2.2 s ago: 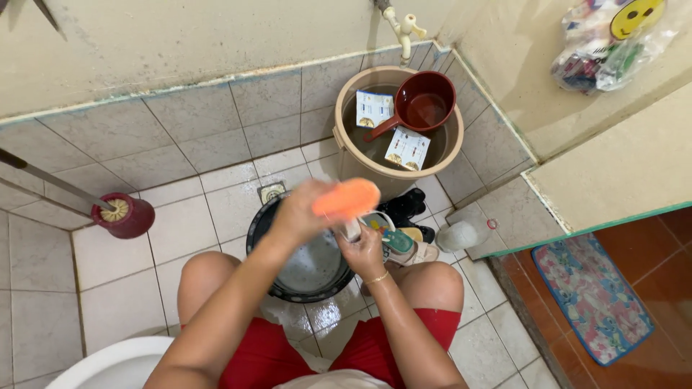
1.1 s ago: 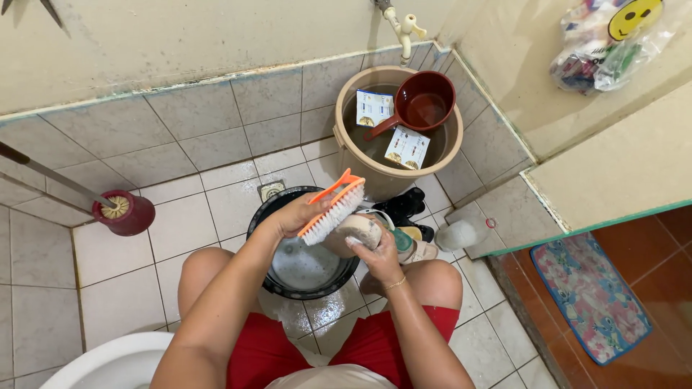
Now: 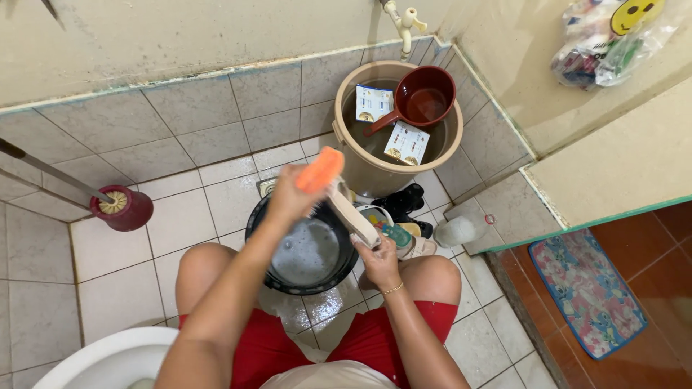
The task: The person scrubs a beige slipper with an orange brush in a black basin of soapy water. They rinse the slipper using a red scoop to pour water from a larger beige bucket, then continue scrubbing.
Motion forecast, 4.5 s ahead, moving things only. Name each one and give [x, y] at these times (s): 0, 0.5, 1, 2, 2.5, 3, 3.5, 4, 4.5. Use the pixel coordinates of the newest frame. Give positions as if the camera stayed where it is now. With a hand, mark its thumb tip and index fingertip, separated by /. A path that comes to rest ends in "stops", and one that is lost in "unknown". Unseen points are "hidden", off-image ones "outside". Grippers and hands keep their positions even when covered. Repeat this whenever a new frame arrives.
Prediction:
orange scrub brush: [320, 172] [360, 210] [329, 185] [336, 201] [327, 182] [357, 213] [272, 175] [298, 182] [323, 176]
beige slipper: [353, 214] [330, 193] [346, 212] [331, 206] [346, 206] [330, 189] [333, 205] [346, 233] [343, 232]
left hand: [330, 189]/[309, 168] [362, 227]/[349, 201] [341, 202]/[327, 184] [341, 214]/[323, 192] [340, 199]/[327, 182] [355, 229]/[339, 199] [261, 169]/[282, 170] [298, 181]/[303, 170] [333, 195]/[314, 172]
right hand: [355, 242]/[355, 229] [376, 212]/[363, 206] [366, 220]/[353, 209] [366, 219]/[352, 212] [370, 216]/[354, 206] [381, 210]/[364, 203] [371, 237]/[353, 221] [351, 236]/[334, 237] [343, 227]/[332, 234]

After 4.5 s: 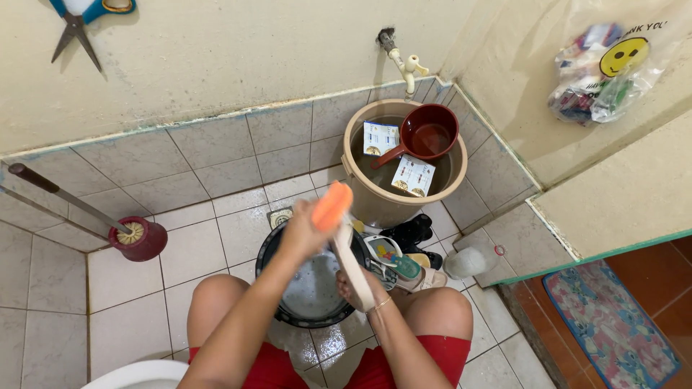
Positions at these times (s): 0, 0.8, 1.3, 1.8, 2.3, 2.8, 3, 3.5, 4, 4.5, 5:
orange scrub brush: [332, 206] [314, 194] [317, 195] [312, 196] [301, 206] [308, 215] [317, 217] [351, 220] [329, 218] [338, 228] [362, 233]
beige slipper: [351, 263] [352, 257] [343, 247] [342, 258] [347, 260] [345, 267] [346, 263] [355, 254] [349, 254] [350, 256] [368, 257]
left hand: [342, 226]/[323, 203] [323, 197]/[313, 181] [328, 205]/[319, 196] [322, 194]/[310, 189] [283, 199]/[314, 196] [295, 208]/[322, 206] [305, 214]/[330, 214] [354, 250]/[342, 211] [334, 211]/[334, 197] [341, 237]/[339, 210] [360, 258]/[354, 226]
right hand: [351, 257]/[340, 264] [356, 258]/[343, 265] [340, 247]/[339, 238] [341, 258]/[331, 260] [357, 280]/[323, 253] [358, 268]/[348, 235] [344, 268]/[350, 237] [347, 257]/[349, 241] [349, 263]/[351, 247] [349, 259]/[350, 241] [358, 250]/[359, 236]

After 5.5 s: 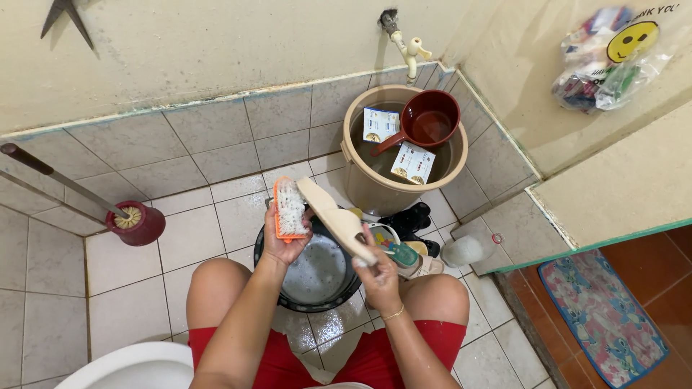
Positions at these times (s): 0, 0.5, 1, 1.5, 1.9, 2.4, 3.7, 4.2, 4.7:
orange scrub brush: [289, 209] [307, 207] [370, 247] [335, 193] [344, 231] [337, 228] [279, 189] [311, 208] [340, 197]
beige slipper: [337, 221] [337, 215] [340, 202] [341, 216] [337, 219] [336, 228] [329, 228] [334, 260] [334, 247]
left hand: [272, 202]/[297, 196] [293, 201]/[313, 196] [360, 267]/[359, 226] [338, 214]/[320, 188] [350, 253]/[334, 222] [346, 247]/[328, 221] [262, 182]/[291, 178] [298, 197]/[320, 197] [345, 229]/[340, 196]
right hand: [354, 260]/[355, 243] [333, 268]/[335, 253] [350, 257]/[352, 241] [349, 257]/[346, 244] [370, 232]/[343, 227] [366, 240]/[341, 236] [345, 268]/[352, 248] [335, 253]/[337, 232] [348, 244]/[350, 229]

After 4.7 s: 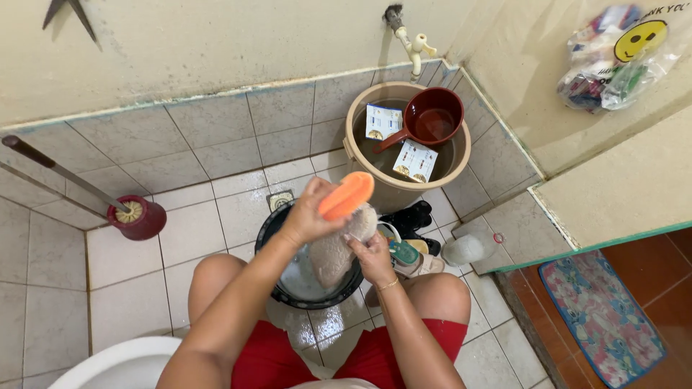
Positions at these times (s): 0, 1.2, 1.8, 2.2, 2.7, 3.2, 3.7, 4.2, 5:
orange scrub brush: [346, 197] [347, 213] [334, 198] [349, 216] [368, 218] [347, 230] [340, 224] [333, 220] [343, 225]
beige slipper: [338, 246] [346, 250] [352, 234] [329, 267] [333, 267] [327, 239] [325, 239] [323, 250] [318, 243]
left hand: [351, 228]/[346, 195] [353, 235]/[347, 198] [337, 225]/[330, 190] [350, 225]/[341, 198] [338, 223]/[352, 232] [316, 198]/[336, 206] [307, 201]/[335, 208] [305, 202]/[334, 213] [312, 200]/[321, 205]
right hand: [352, 243]/[354, 229] [352, 247]/[352, 230] [350, 251]/[350, 235] [366, 225]/[370, 204] [375, 218]/[359, 211] [357, 217]/[354, 209] [327, 245]/[343, 209] [327, 233]/[341, 202] [329, 237]/[342, 205]

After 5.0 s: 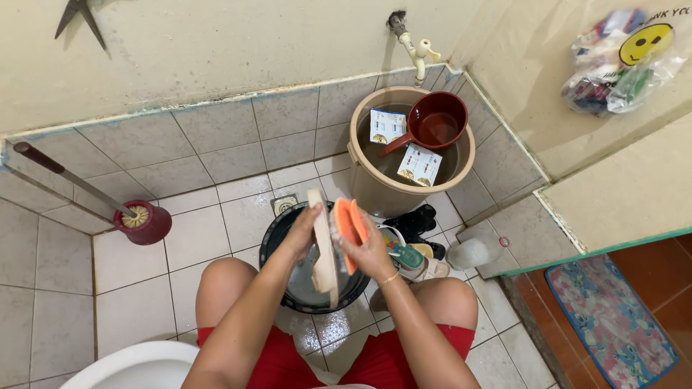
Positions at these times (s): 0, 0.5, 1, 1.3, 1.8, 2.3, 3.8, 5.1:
orange scrub brush: [348, 229] [340, 230] [319, 259] [354, 208] [359, 204] [382, 211] [329, 243] [381, 218]
beige slipper: [323, 246] [310, 259] [311, 239] [320, 261] [325, 257] [330, 256] [352, 212] [345, 221]
left hand: [316, 204]/[326, 208] [323, 213]/[330, 214] [318, 204]/[321, 205] [327, 208]/[333, 212] [331, 204]/[333, 207] [349, 219]/[360, 220] [333, 251]/[333, 231] [337, 242]/[333, 233]
right hand: [334, 241]/[347, 208] [333, 255]/[333, 218] [322, 278]/[317, 242] [341, 229]/[351, 193] [344, 225]/[356, 189] [388, 205]/[368, 179] [328, 267]/[335, 228] [373, 217]/[387, 205]

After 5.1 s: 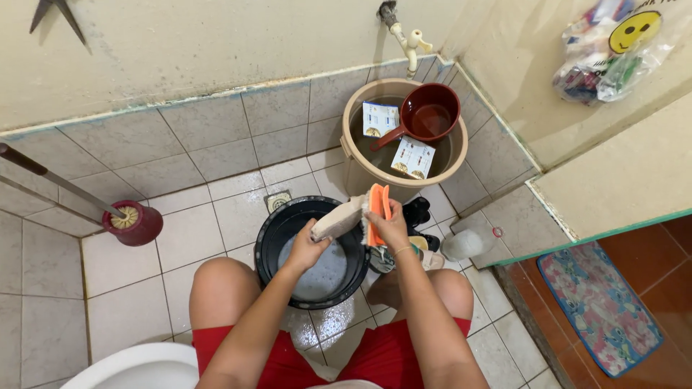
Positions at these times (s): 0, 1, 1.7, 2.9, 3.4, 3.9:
orange scrub brush: [376, 215] [341, 214] [380, 198] [366, 204] [372, 206] [339, 217]
right hand: [368, 214]/[382, 202] [335, 229]/[348, 208] [363, 206]/[379, 194] [355, 216]/[369, 202] [362, 216]/[377, 204] [334, 233]/[343, 218]

